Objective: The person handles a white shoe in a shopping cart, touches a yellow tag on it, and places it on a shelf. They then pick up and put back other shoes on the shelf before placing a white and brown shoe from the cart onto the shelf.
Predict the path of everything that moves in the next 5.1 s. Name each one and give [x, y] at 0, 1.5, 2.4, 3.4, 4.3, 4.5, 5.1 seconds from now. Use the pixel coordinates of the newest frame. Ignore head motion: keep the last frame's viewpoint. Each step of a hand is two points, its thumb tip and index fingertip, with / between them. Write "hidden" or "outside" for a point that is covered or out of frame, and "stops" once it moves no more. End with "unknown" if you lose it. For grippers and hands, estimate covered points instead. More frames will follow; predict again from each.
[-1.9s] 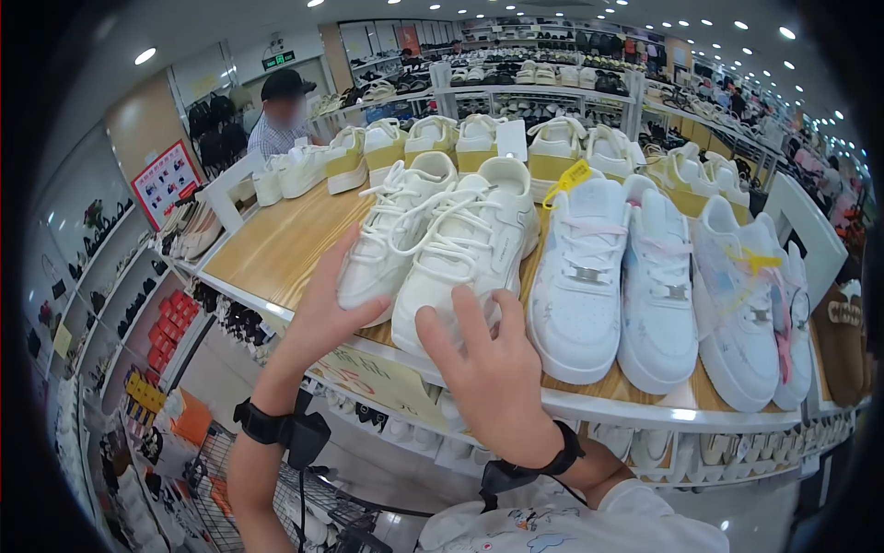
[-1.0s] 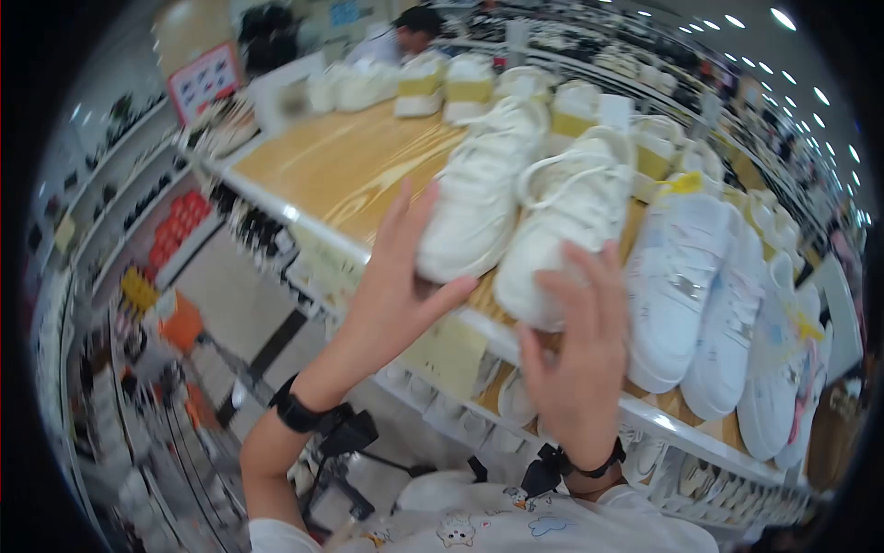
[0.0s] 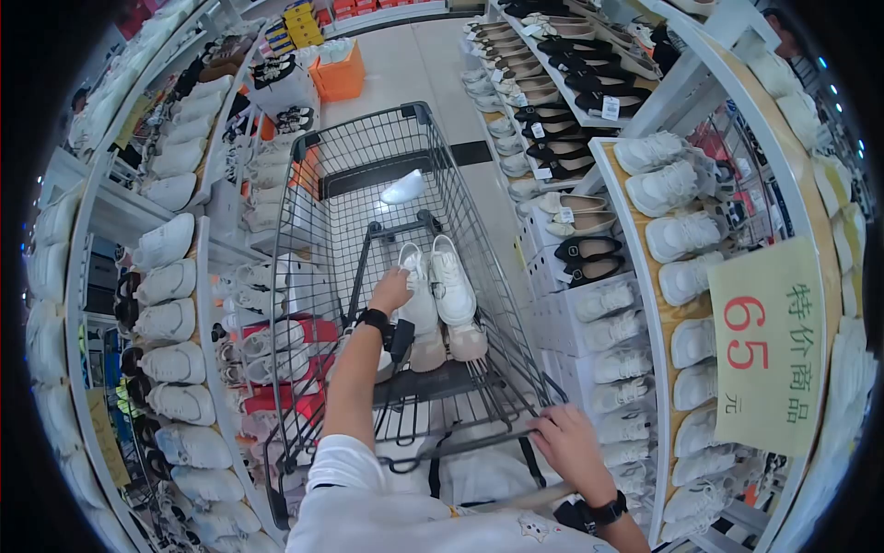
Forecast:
metal shopping cart: [394, 297] [466, 240] [505, 253] [447, 212] [721, 402] stops
pair of plain white sneakers: [435, 283] [423, 288] [435, 269] [417, 265] [864, 237] hidden hidden
left hand: [413, 295]/[408, 277] [424, 252]/[422, 233] [435, 263]/[419, 244] [406, 244]/[405, 233] unknown
right hand: [535, 439]/[536, 426] [507, 405]/[515, 401] [502, 407]/[511, 407] [500, 398]/[506, 397] [752, 444]/[769, 439] [782, 460]/[798, 459] [795, 459]/[799, 455]

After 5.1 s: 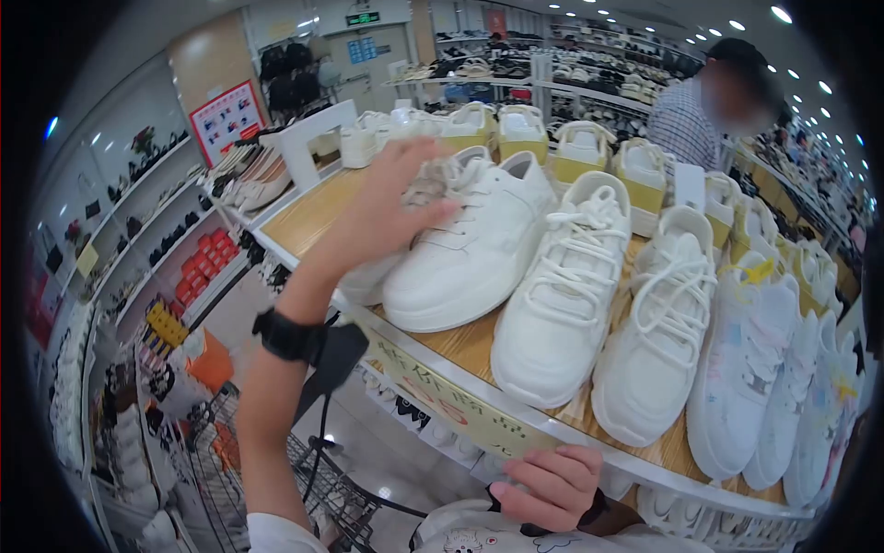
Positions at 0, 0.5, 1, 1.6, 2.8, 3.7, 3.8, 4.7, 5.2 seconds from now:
metal shopping cart: [283, 491] [283, 491] [283, 491] [283, 491] [283, 491] [240, 504] [241, 504] [253, 496] [259, 499]
pair of plain white sneakers: [449, 235] [415, 238] [422, 230] [435, 237] [455, 236] stops
white and brown sneaker with tag: hidden [284, 543] [284, 543] [284, 543] [284, 543] [309, 539] [308, 538] [294, 535] [276, 520]
left hand: [449, 211]/[453, 163] [490, 314]/[448, 259] [490, 316]/[460, 267] [373, 200]/[380, 197] [266, 547]/[259, 540] [292, 530]/[287, 527] [290, 528]/[280, 526] [278, 523]/[277, 524] [266, 517]/[261, 519]
right hand: [510, 492]/[500, 489] [471, 473]/[458, 462] [467, 463]/[450, 455] [447, 473]/[436, 467] [355, 524]/[341, 506] [320, 512]/[298, 490] [318, 511]/[297, 490] [295, 504]/[276, 483] [288, 502]/[270, 481]

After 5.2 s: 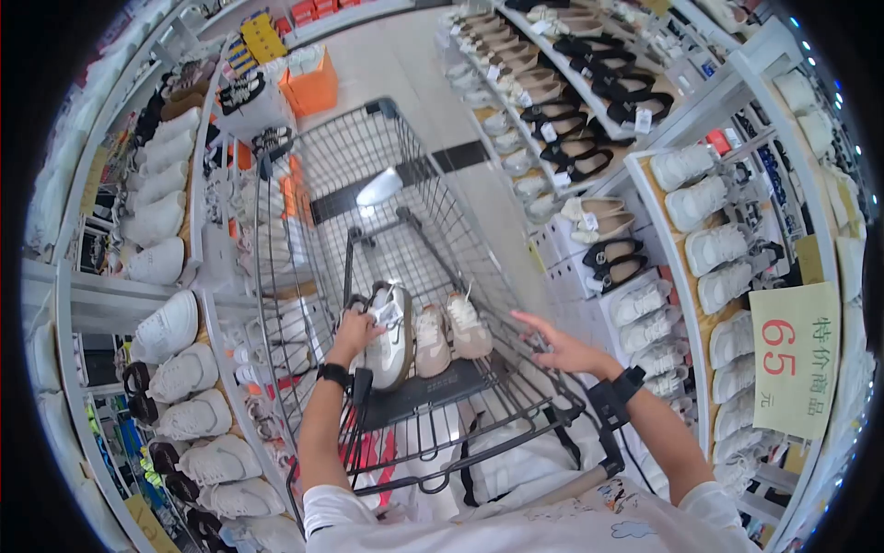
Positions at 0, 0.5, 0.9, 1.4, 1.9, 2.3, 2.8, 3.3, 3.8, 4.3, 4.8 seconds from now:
metal shopping cart: [394, 304] [392, 271] [387, 265] [418, 281] stops
white and brown sneaker with tag: [388, 335] [376, 319] [391, 293] [840, 169] [828, 193] [827, 185] [830, 191] [827, 191] [833, 204] stops
left hand: [383, 331]/[368, 329] [376, 323]/[363, 319] [388, 293]/[368, 284] unknown
right hand: [539, 359]/[514, 314] [532, 360]/[508, 313] [543, 352]/[527, 313] [660, 335]/[657, 319] [680, 363]/[676, 351] [676, 367]/[675, 356] [654, 365]/[654, 352] [653, 383]/[652, 372] [661, 386]/[656, 383] [662, 356]/[657, 342] [575, 367]/[559, 317]

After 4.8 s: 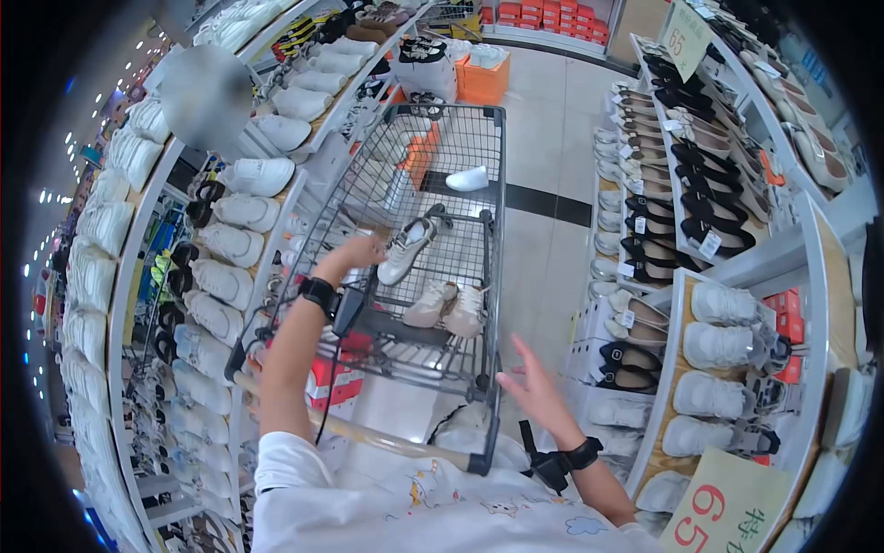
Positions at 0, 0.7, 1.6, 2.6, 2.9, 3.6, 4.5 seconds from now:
metal shopping cart: [407, 263] [434, 210] [508, 252] stops
white and brown sneaker: [406, 250] [411, 241] [832, 200] [858, 333] [858, 336] [851, 328] [857, 360]
left hand: [387, 260]/[382, 252] [403, 249]/[406, 246] [801, 135]/[807, 125] [866, 316]/[864, 286] unknown
right hand: [502, 381]/[518, 338] [499, 369]/[488, 330] [580, 418]/[584, 399] [651, 450]/[658, 430] [700, 488]/[709, 474] [671, 472]/[675, 463] [567, 418]/[570, 389]

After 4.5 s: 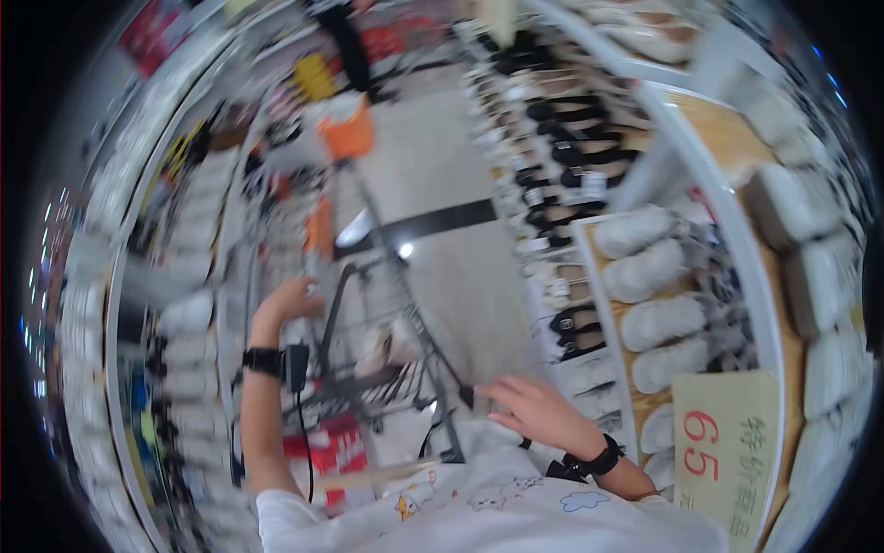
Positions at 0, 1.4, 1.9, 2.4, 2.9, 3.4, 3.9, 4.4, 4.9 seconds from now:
metal shopping cart: [352, 318] hidden hidden [257, 244] [276, 260] [350, 240] stops
pair of beige-pink sneakers: [387, 348] hidden hidden [375, 317] [309, 257] [419, 55] [741, 106] stops

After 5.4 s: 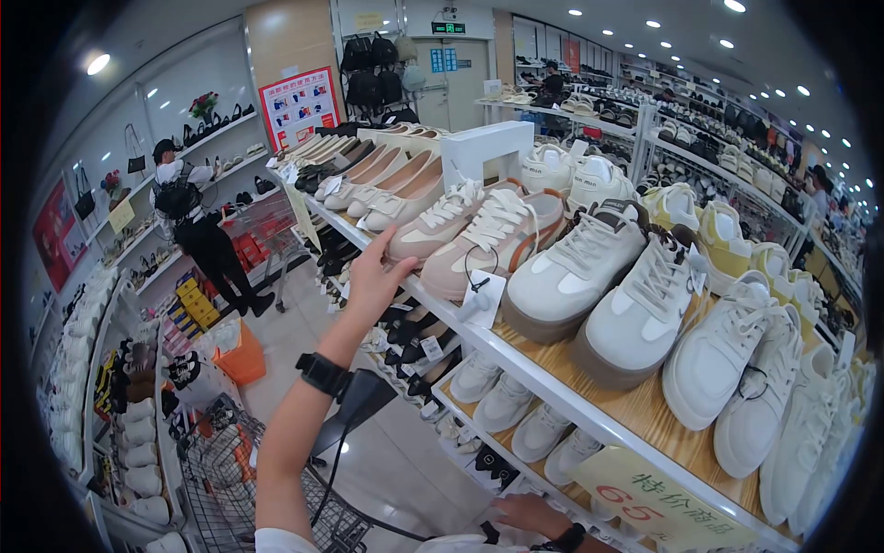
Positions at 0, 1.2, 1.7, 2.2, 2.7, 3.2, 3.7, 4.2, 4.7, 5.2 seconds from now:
metal shopping cart: [256, 484] [256, 484] [249, 513] [244, 537] [221, 536] [210, 514] [219, 472] [230, 431] [231, 379] [232, 345]
left hand: [413, 263]/[392, 229] [231, 537]/[219, 520] unknown
right hand: [493, 520]/[495, 507] [390, 550]/[379, 527] unknown

